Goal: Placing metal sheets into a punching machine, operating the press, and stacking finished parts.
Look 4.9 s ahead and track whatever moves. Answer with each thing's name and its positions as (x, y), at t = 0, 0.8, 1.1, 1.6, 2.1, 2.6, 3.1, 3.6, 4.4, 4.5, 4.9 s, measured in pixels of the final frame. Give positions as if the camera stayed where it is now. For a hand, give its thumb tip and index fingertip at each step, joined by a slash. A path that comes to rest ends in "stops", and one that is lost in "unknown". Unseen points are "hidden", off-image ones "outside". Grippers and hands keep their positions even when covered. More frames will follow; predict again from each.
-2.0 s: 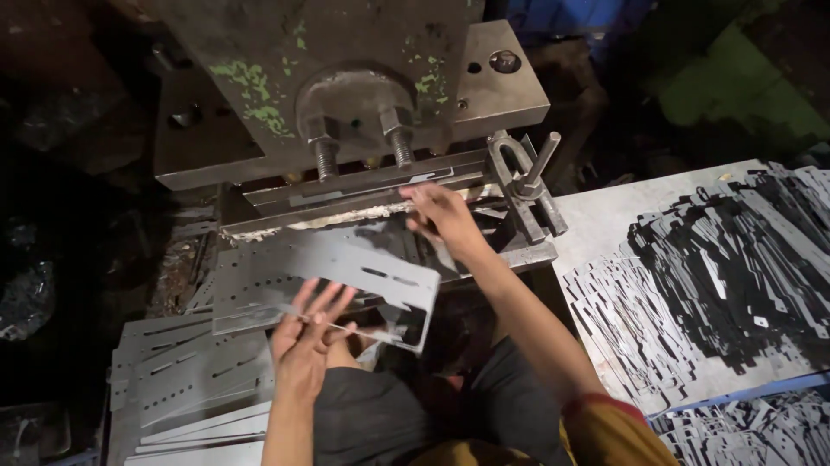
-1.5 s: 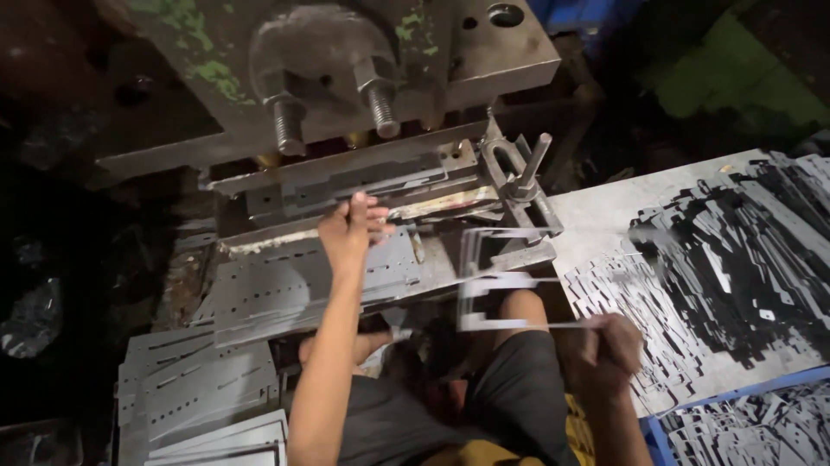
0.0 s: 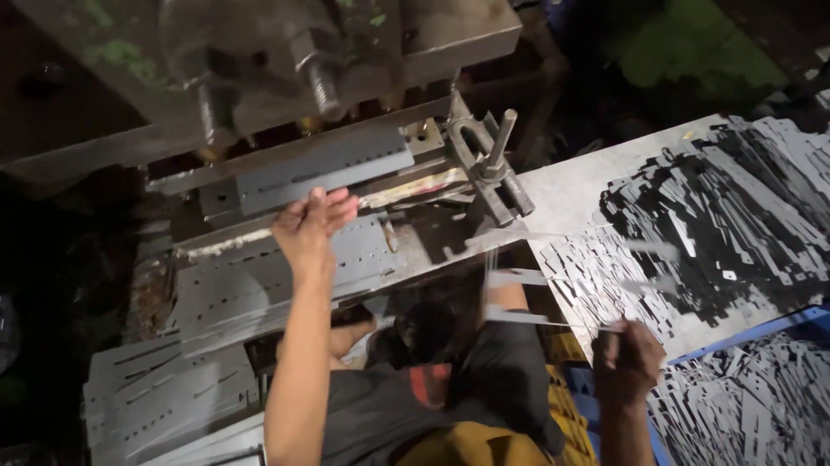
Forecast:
gray perforated metal sheet: (324, 171) (322, 169) (322, 169) (322, 169) (322, 169) (322, 169) (361, 195) (414, 330) (279, 300) (262, 285) (307, 176)
gray perforated metal sheet: hidden (301, 256) (294, 264) (295, 274) (317, 259) (234, 249) (274, 227) (325, 167) (325, 167) (325, 167) (396, 243)
left hand: (319, 191)/(330, 196) (336, 282)/(300, 228) (304, 305)/(312, 264) (331, 306)/(311, 252) (345, 307)/(347, 254) (210, 287)/(212, 277) (275, 264)/(279, 281) (372, 253)/(406, 256) (258, 345)/(255, 312) (243, 334)/(237, 304) (259, 214)/(298, 192)
right hand: (641, 325)/(615, 330) (515, 304)/(506, 306) (489, 300)/(480, 299) (478, 310)/(469, 309) (462, 316)/(454, 318) (442, 308)/(433, 309) (408, 200)/(407, 240) (475, 307)/(466, 335) (376, 205)/(366, 196) (345, 171)/(334, 177) (454, 254)/(462, 298)

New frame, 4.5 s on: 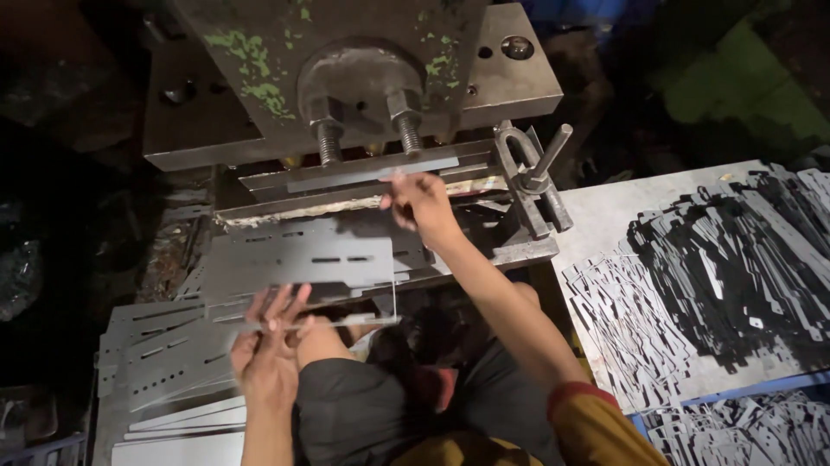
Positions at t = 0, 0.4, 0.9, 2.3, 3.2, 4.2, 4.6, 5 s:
gray perforated metal sheet: (301, 276) (359, 178) (375, 185) hidden hidden hidden hidden hidden
gray perforated metal sheet: (372, 171) (433, 253) (463, 345) (380, 175) (633, 319) hidden hidden hidden
gray perforated metal sheet: hidden hidden (330, 261) (322, 272) (371, 173) (404, 217) (488, 363) (410, 341)
gray perforated metal sheet: hidden hidden hidden hidden (323, 272) (303, 230) (382, 172) (382, 172)
left hand: (276, 319)/(273, 291) (309, 209)/(346, 193) (431, 305)/(461, 293) (326, 317)/(347, 272) (390, 181)/(407, 198) (310, 282)/(303, 275) (410, 223)/(426, 231) (360, 336)/(380, 304)
right hand: (393, 178)/(381, 182) (490, 272)/(492, 316) (519, 324)/(494, 321) (537, 328)/(525, 327) (683, 381)/(654, 376) (456, 226)/(451, 256) (556, 360)/(532, 372) (430, 276)/(428, 281)

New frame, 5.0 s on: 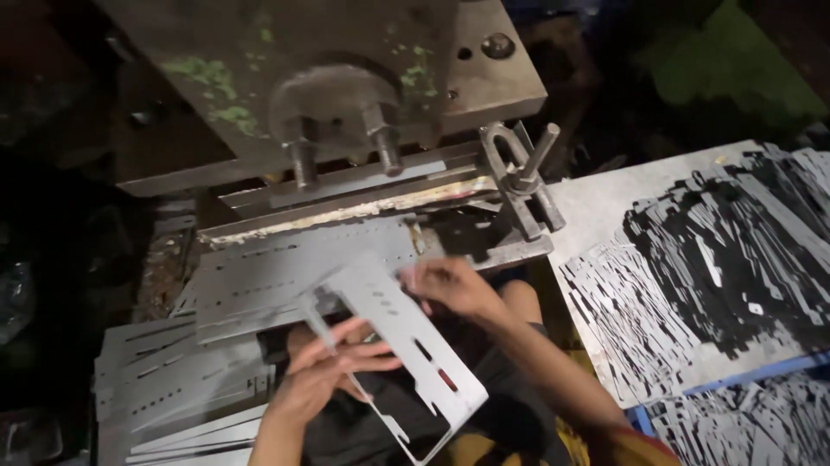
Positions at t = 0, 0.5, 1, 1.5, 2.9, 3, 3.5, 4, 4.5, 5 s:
gray perforated metal sheet: (396, 356) (342, 191) (357, 185) (357, 185) hidden hidden hidden hidden hidden hidden
gray perforated metal sheet: (359, 181) (398, 256) (441, 366) (303, 288) (353, 186) (353, 186) (353, 186) (353, 186) (353, 186) (448, 304)
gray perforated metal sheet: hidden hidden hidden hidden (260, 304) (285, 285) (254, 281) (107, 449) (222, 391) (356, 182)
gray perforated metal sheet: hidden hidden hidden hidden (358, 319) (387, 304) (401, 331) (428, 272) (311, 282) (311, 282)
left hand: (345, 353)/(365, 317) (292, 232)/(309, 203) (405, 336)/(432, 317) (280, 328)/(285, 299) (288, 318)/(295, 294) (309, 302)/(318, 281) (240, 321)/(238, 302) outside (220, 441)/(217, 438) (347, 198)/(357, 196)
right hand: (415, 284)/(414, 289) (464, 254)/(463, 290) (479, 328)/(473, 345) (404, 169)/(382, 186) (435, 181)/(424, 190) (472, 204)/(454, 189) (366, 349)/(387, 265) (416, 292)/(377, 260) (385, 238)/(377, 220) (539, 302)/(515, 314)

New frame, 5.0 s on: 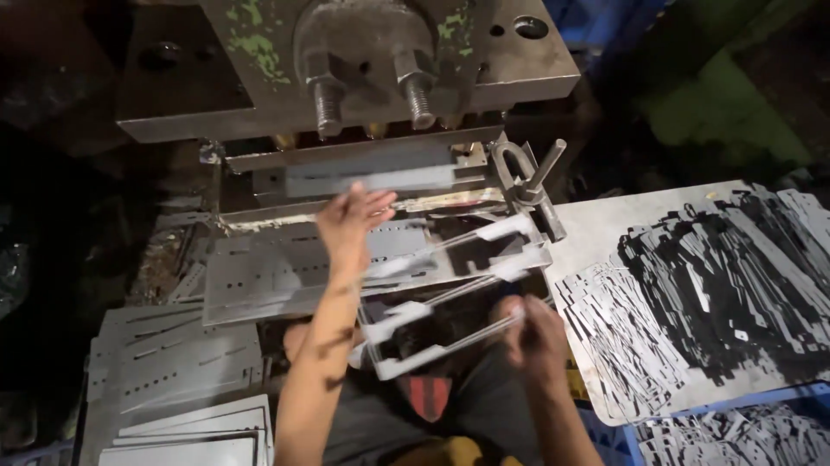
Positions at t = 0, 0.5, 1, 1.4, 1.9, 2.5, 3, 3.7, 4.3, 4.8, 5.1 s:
gray perforated metal sheet: (370, 170) (373, 163) (373, 163) (400, 195) (456, 350) (310, 278) (369, 174) stops
gray perforated metal sheet: (335, 259) (329, 258) (271, 282) (288, 234) (374, 166) (374, 166) (451, 311) (459, 330) (463, 328) (460, 326) (450, 341)
left hand: (358, 185)/(368, 185) (354, 305)/(356, 259) (256, 329)/(261, 334) (292, 265)/(304, 268) (412, 231)/(438, 250) (275, 313)/(275, 283) (341, 201)/(349, 193) (359, 193)/(349, 194) (363, 220)/(356, 198) (306, 188)/(317, 195) (351, 217)/(372, 227)
right hand: (539, 303)/(514, 314) (635, 373)/(593, 358) (434, 243)/(425, 230) (430, 197)/(421, 223) (516, 350)/(502, 363) (407, 169)/(392, 175) (510, 314)/(496, 328) (512, 335)/(495, 350) (510, 339)/(494, 352) stops

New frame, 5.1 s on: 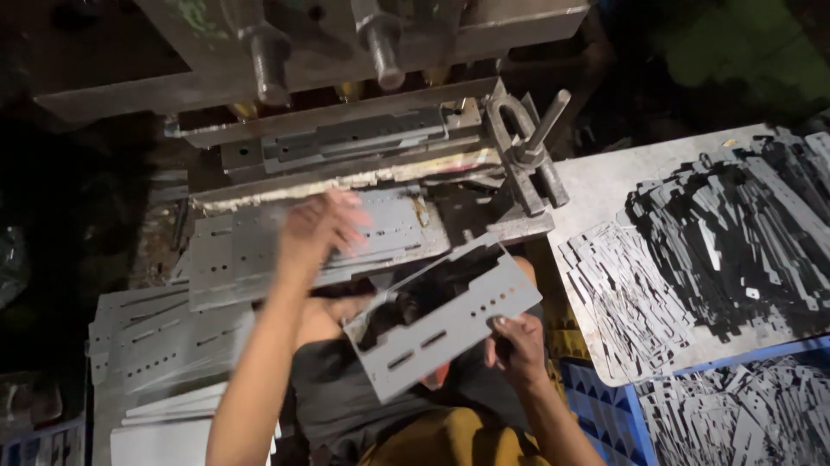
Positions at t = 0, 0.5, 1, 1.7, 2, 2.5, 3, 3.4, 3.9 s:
gray perforated metal sheet: (354, 140) (354, 140) (404, 159) (604, 298) (604, 298) (611, 286) hidden hidden hidden
gray perforated metal sheet: (442, 318) (422, 327) (278, 209) (353, 144) stops
gray perforated metal sheet: hidden hidden hidden (317, 230) (296, 219) (329, 232) (330, 228) (329, 238) (357, 249)
left hand: (331, 192)/(355, 201) (387, 299)/(421, 275) (255, 243)/(253, 210) (324, 281)/(335, 242) (300, 227)/(301, 210) (323, 258)/(305, 214) (323, 276)/(336, 212) (349, 285)/(355, 215) (325, 298)/(350, 212)
right hand: (504, 316)/(492, 330) (482, 263)/(484, 277) (443, 210)/(446, 185) (548, 314)/(540, 306) (450, 276)/(442, 262) (569, 321)/(600, 273) (535, 286)/(560, 261) (478, 307)/(487, 284) (483, 330)/(491, 308)

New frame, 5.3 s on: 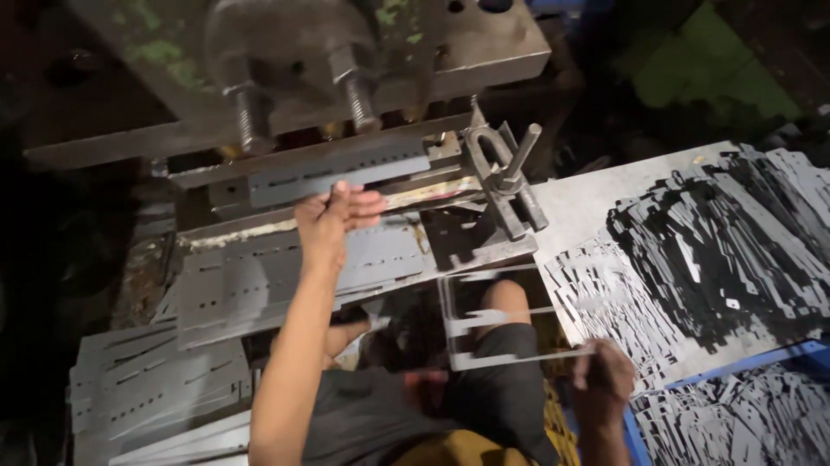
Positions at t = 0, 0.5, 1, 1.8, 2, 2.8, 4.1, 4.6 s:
gray perforated metal sheet: (337, 172) (342, 167) (342, 167) (342, 167) (342, 167) (456, 334) (338, 177) (351, 169)
gray perforated metal sheet: hidden hidden hidden (254, 279) (276, 319) (346, 170) (435, 349) (296, 264)
rust-stained gray metal sheet: hidden (335, 265) (321, 245) (341, 260) stops
left hand: (342, 181)/(361, 189) (365, 321)/(358, 261) (344, 264)/(323, 221) (255, 330)/(255, 318) (263, 362)/(271, 353) (417, 304)/(442, 281) (395, 327)/(425, 307) (277, 298)/(266, 257)
right hand: (612, 348)/(588, 350) (563, 345)/(556, 334) (489, 316)/(484, 304) (452, 295)/(444, 289) (389, 186)/(373, 187) (508, 283)/(489, 281) (476, 283)/(464, 295) (403, 165)/(387, 181)

